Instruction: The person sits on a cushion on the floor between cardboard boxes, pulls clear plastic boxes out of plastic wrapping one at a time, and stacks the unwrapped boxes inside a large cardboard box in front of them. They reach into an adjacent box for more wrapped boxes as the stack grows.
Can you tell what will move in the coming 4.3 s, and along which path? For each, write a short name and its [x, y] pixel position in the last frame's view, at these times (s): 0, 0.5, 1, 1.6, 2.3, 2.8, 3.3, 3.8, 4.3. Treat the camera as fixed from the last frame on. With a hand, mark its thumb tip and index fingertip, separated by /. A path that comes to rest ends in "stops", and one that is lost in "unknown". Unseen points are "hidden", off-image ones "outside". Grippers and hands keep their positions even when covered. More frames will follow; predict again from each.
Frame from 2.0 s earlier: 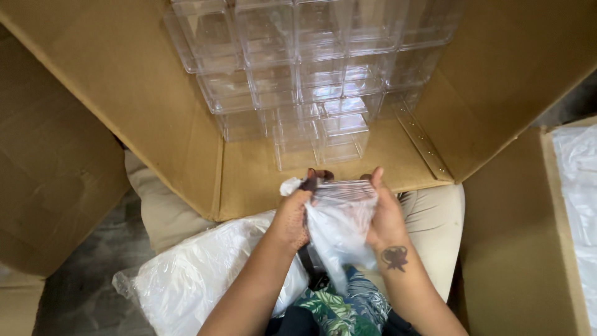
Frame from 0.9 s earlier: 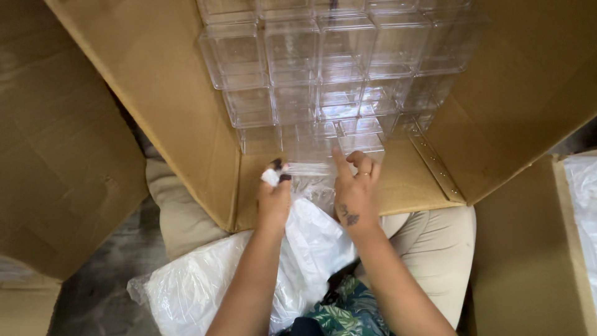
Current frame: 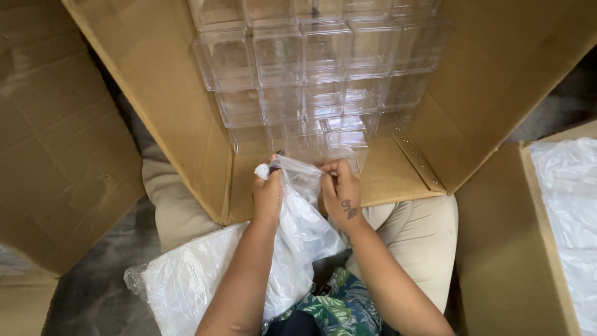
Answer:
bunch of thin white plastic bags: [303, 224] [285, 223] [292, 245] [278, 207] [236, 163] [203, 171] [257, 148] [265, 172] [277, 178]
thin translucent plastic bag: [303, 187] [304, 207] [300, 218] [324, 206] [418, 224] outside hidden hidden hidden
clear plastic box: [302, 163] [303, 200] [300, 207] [325, 202] [437, 213] outside hidden hidden hidden
left hand: [276, 165]/[278, 159] [286, 182]/[288, 171] [283, 177]/[283, 170] [296, 180]/[298, 169] [247, 149]/[261, 131] [244, 117]/[265, 96] [265, 93]/[276, 73] [280, 146]/[287, 146] [301, 161]/[297, 157]
right hand: [324, 175]/[324, 170] [323, 183]/[324, 177] [324, 186]/[321, 182] [350, 187]/[328, 181] [420, 247]/[430, 198] outside [366, 132]/[377, 104] [265, 201]/[266, 190] [301, 183]/[304, 189]

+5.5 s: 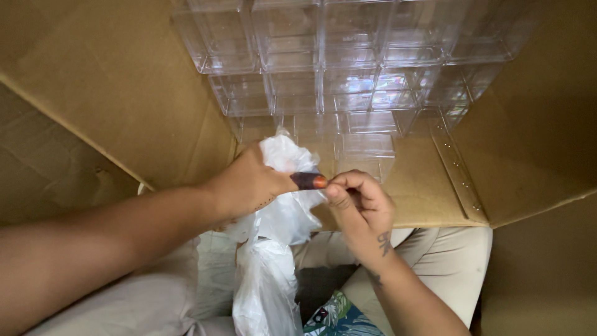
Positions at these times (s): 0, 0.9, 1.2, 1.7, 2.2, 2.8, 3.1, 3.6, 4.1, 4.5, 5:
bunch of thin white plastic bags: [283, 191] [285, 206] [283, 201] [280, 197] [283, 201] [280, 201] [281, 197] [283, 204] [318, 225] [339, 200] [331, 225]
thin translucent plastic bag: hidden hidden hidden hidden hidden hidden hidden [314, 195] [372, 208] [364, 184] [349, 207]
clear plastic box: [366, 156] [366, 156] [366, 156] [366, 156] [366, 156] [366, 156] [366, 156] [366, 156] [366, 156] [367, 161] [350, 182]
left hand: [310, 188]/[311, 180] [312, 185]/[310, 184] [305, 187]/[311, 178] [306, 183]/[311, 178] [306, 174]/[297, 168] [302, 181]/[305, 173] [304, 183]/[309, 168] [312, 159]/[306, 172] [343, 167]/[339, 172] [341, 137]/[337, 146] [322, 169]/[324, 158]
right hand: [331, 191]/[332, 189] [334, 194]/[331, 198] [350, 181]/[343, 192] [319, 201]/[325, 197] [336, 187]/[337, 194] [321, 195]/[320, 194] [326, 186]/[320, 193] [336, 178]/[325, 184] [414, 164]/[429, 171] [392, 147]/[389, 129] [379, 167]/[374, 175]

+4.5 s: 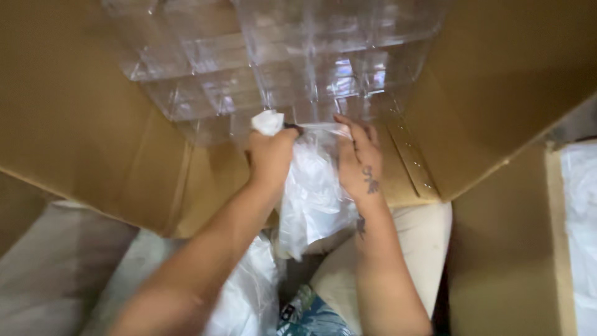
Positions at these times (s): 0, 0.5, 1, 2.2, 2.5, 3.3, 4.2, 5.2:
bunch of thin white plastic bags: [300, 191] [299, 217] [299, 228] [297, 224] [302, 222] [299, 227] [297, 222] [271, 188]
thin translucent plastic bag: [322, 173] [313, 198] [325, 229] hidden hidden hidden hidden hidden
clear plastic box: [322, 149] [311, 171] [326, 225] hidden hidden hidden hidden hidden
thin translucent plastic bag: hidden hidden hidden hidden hidden [313, 202] [309, 189] [265, 166]
left hand: [295, 128]/[293, 138] [283, 163]/[283, 152] [302, 186]/[306, 179] [307, 200]/[304, 176] [296, 188]/[286, 176] [296, 188]/[293, 174] [255, 171]/[270, 163] [237, 147]/[239, 130]
right hand: [343, 132]/[339, 115] [336, 155]/[334, 163] [345, 181]/[332, 183] [303, 186]/[305, 174] [315, 195]/[318, 180] [315, 187]/[317, 170] [347, 160]/[332, 169] [280, 145]/[282, 133]

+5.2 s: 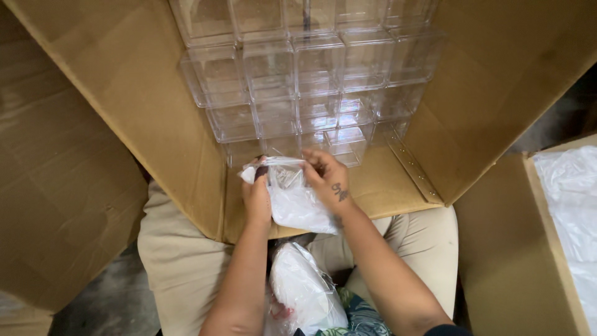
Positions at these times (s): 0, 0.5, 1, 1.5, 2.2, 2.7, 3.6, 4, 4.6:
bunch of thin white plastic bags: [294, 205] [293, 206] [317, 220] [326, 215] [319, 223] [318, 222] [315, 239] [315, 242] [312, 215]
thin translucent plastic bag: [289, 185] [296, 194] [391, 175] outside hidden hidden hidden hidden hidden
clear plastic box: [285, 166] [290, 185] [428, 187] outside hidden hidden hidden hidden hidden
thin translucent plastic bag: hidden hidden hidden hidden hidden hidden [325, 199] [354, 201] [322, 154]
clear plastic box: [346, 147] [346, 147] [346, 147] [346, 147] [322, 154] [318, 152] [318, 152] [318, 152] [311, 172]
left hand: [264, 169]/[265, 155] [267, 173]/[272, 164] [298, 172]/[295, 164] [301, 186]/[302, 162] [305, 187]/[301, 172] [298, 178]/[293, 171] [280, 191]/[289, 181] [275, 193]/[279, 184] [289, 167]/[289, 158]
right hand: [304, 166]/[305, 156] [300, 164]/[296, 162] [470, 174]/[461, 191] outside [335, 170]/[348, 142] [319, 180]/[315, 177] [333, 163]/[322, 173] [361, 152]/[353, 163] [326, 163]/[325, 151]

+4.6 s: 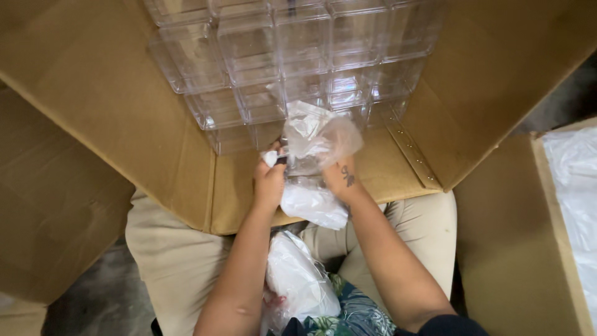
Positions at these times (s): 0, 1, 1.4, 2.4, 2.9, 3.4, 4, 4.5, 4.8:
bunch of thin white plastic bags: [308, 201] [316, 198] [326, 199] [332, 207] [333, 208] [344, 229] [325, 187] stops
thin translucent plastic bag: [317, 138] [549, 200] hidden hidden hidden hidden hidden hidden hidden
clear plastic box: [306, 157] [589, 223] hidden hidden hidden hidden hidden hidden hidden
clear plastic box: [354, 39] [354, 39] [354, 39] [355, 34] [352, 39] [314, 132] [306, 137] [296, 138] [298, 138]
clear plastic box: [407, 31] [407, 31] [407, 31] [408, 21] [399, 27] [347, 122] [334, 129] [326, 128] [326, 128]
left hand: [283, 152]/[283, 143] [291, 154]/[294, 144] [303, 158]/[305, 148] [308, 168]/[309, 162] [311, 168]/[310, 162] [338, 199]/[330, 190] [306, 167]/[276, 142] [292, 162]/[270, 142] [294, 164]/[274, 144]
right hand: [320, 147]/[320, 135] outside outside [360, 14]/[382, 2] [358, 35]/[389, 7] [318, 139]/[343, 108] [345, 125]/[364, 111] [345, 135]/[363, 99] [352, 105]/[360, 60]

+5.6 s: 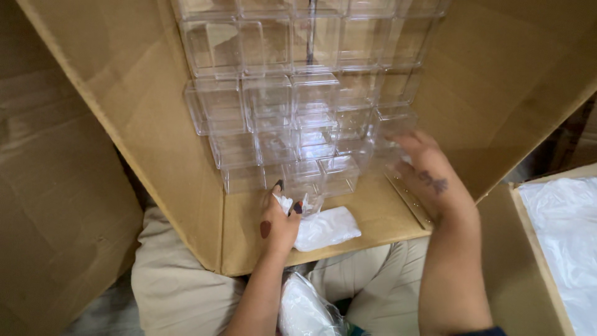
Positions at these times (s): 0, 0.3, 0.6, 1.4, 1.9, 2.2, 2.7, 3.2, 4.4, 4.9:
bunch of thin white plastic bags: [323, 227] [321, 227] [322, 227] [321, 239] [321, 239] [321, 239] [319, 238] [320, 240] [280, 206] [281, 207]
clear plastic box: [302, 180] [303, 179] [303, 179] [303, 182] [308, 181] [308, 183] [308, 183] [315, 188] hidden hidden
clear plastic box: [378, 157] [363, 186] [360, 187] [360, 187] [360, 187] [360, 187] [360, 187] [360, 187] hidden hidden
clear plastic box: [394, 124] [394, 124] [389, 129] [375, 148] [396, 156] [390, 211] [358, 203] [363, 206] [353, 205] [353, 205]
left hand: [298, 204]/[278, 184] [298, 205]/[279, 185] [297, 206]/[280, 186] [304, 212]/[278, 191] [308, 212]/[289, 192] [306, 213]/[291, 193] [306, 215]/[284, 185] [310, 216]/[291, 185] [259, 184]/[231, 175] [262, 187]/[228, 173]
right hand: [397, 155]/[395, 135] [382, 190]/[368, 166] [395, 147]/[388, 106] [350, 160]/[341, 137] [409, 172]/[408, 139] [396, 229]/[390, 187] [351, 228]/[368, 170] [355, 225]/[372, 170] [326, 216]/[307, 178] [281, 120]/[280, 57]

